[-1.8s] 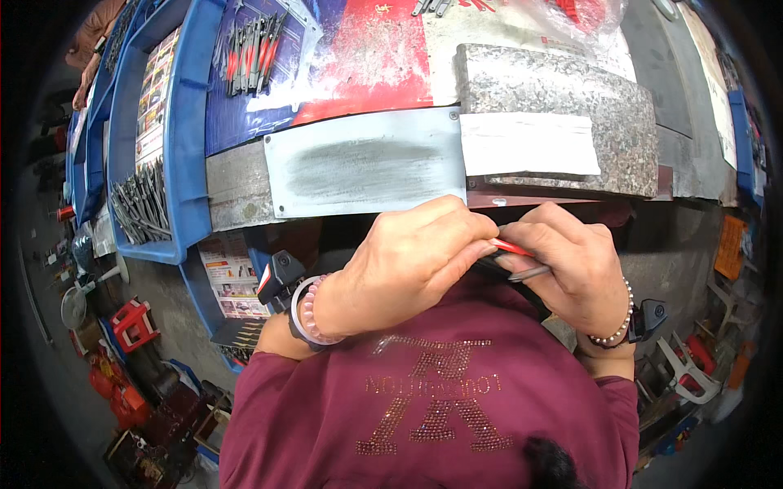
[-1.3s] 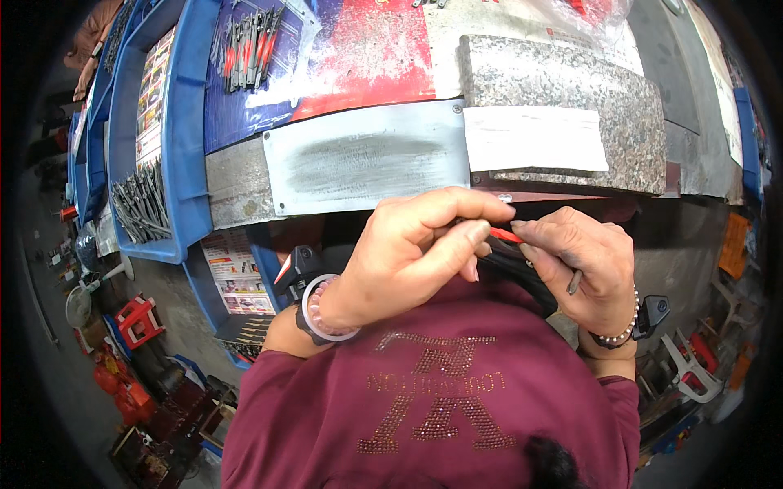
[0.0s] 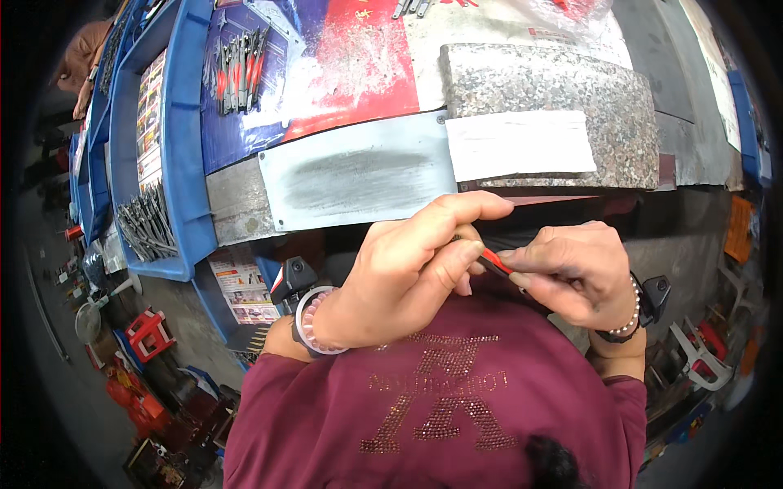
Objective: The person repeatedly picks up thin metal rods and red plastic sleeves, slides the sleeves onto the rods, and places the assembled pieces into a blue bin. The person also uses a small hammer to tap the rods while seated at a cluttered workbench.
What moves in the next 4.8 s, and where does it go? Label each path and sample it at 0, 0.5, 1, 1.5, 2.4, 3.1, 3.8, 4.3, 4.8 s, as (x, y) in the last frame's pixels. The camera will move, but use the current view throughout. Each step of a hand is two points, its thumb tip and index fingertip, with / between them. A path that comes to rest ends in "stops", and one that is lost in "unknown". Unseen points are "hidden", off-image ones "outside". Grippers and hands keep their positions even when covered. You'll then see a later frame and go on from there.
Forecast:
metal rod with red sleeve: (494, 260) (491, 264) (495, 244) (517, 153) (507, 154) (515, 158) (512, 158) (518, 157) (528, 158)
screwdriver with black and red handle: (575, 285) (576, 295) (543, 326) (650, 212) (609, 181) (614, 207) (606, 157) (612, 182) (668, 240)
left hand: (468, 242)/(496, 206) (468, 243)/(493, 212) (485, 248)/(493, 230) (491, 157)/(494, 143) (483, 165)/(487, 146) (480, 166)/(481, 152) (476, 166)/(479, 150) stops
right hand: (518, 278)/(512, 261) (510, 289)/(503, 265) (534, 261)/(522, 244) (687, 178)/(616, 159) (571, 141)/(549, 147) (556, 140)/(545, 143) (575, 114)/(544, 135) (598, 138)/(567, 152) (694, 216)/(658, 204)

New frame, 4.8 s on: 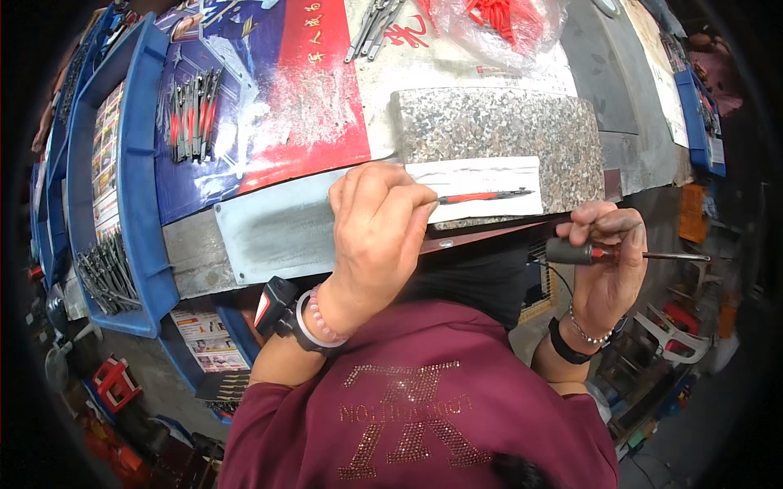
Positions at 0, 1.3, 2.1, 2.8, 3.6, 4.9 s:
metal rod with red sleeve: (477, 197) (479, 224) (468, 246) (471, 259) (425, 246) (437, 280)
screwdriver with black and red handle: (618, 254) (536, 235) (550, 229) (524, 276) (449, 242) (506, 239)
left hand: (425, 206)/(427, 197) (417, 247)/(421, 238) (438, 262)/(444, 235) (458, 275)/(461, 243) (420, 270)/(416, 234) (444, 279)/(443, 252)
right hand: (642, 228)/(606, 224) (508, 229)/(486, 194) (495, 235)/(490, 227) (470, 259)/(477, 248) (417, 240)/(432, 248) (472, 248)/(460, 276)

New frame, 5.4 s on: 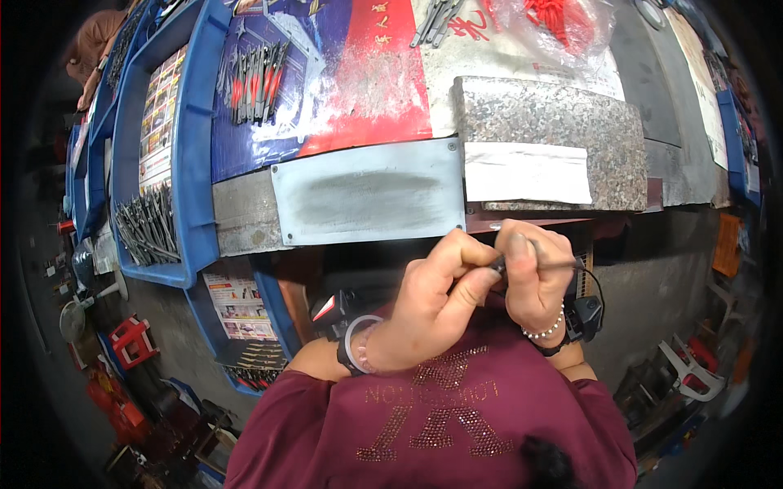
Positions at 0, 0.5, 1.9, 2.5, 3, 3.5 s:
metal rod with red sleeve: (492, 265) (495, 235) (270, 74) hidden hidden hidden
screwdriver with black and red handle: (548, 265) (519, 228) (525, 222) (487, 240) (444, 250) (447, 237)
left hand: (489, 270)/(489, 261) (485, 248)/(488, 202) (258, 76)/(254, 63) (311, 157)/(294, 126) (318, 159)/(305, 136) (319, 152)/(300, 127)
right hand: (501, 235)/(508, 258) (491, 222)/(505, 234) (484, 232)/(487, 243) (461, 250)/(467, 254) (423, 267)/(429, 262) (425, 258)/(428, 263)

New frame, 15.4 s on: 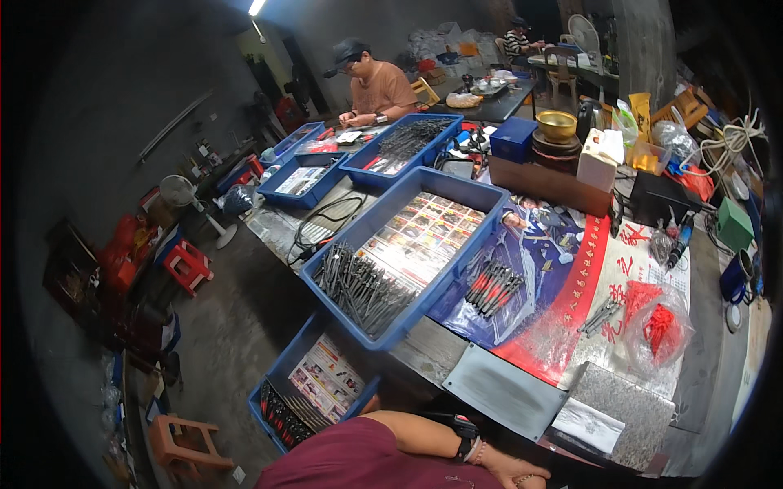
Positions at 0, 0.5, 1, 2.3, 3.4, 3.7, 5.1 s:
screwdriver with black and red handle: hidden hidden hidden (635, 473) (647, 471) (652, 469) (659, 452)

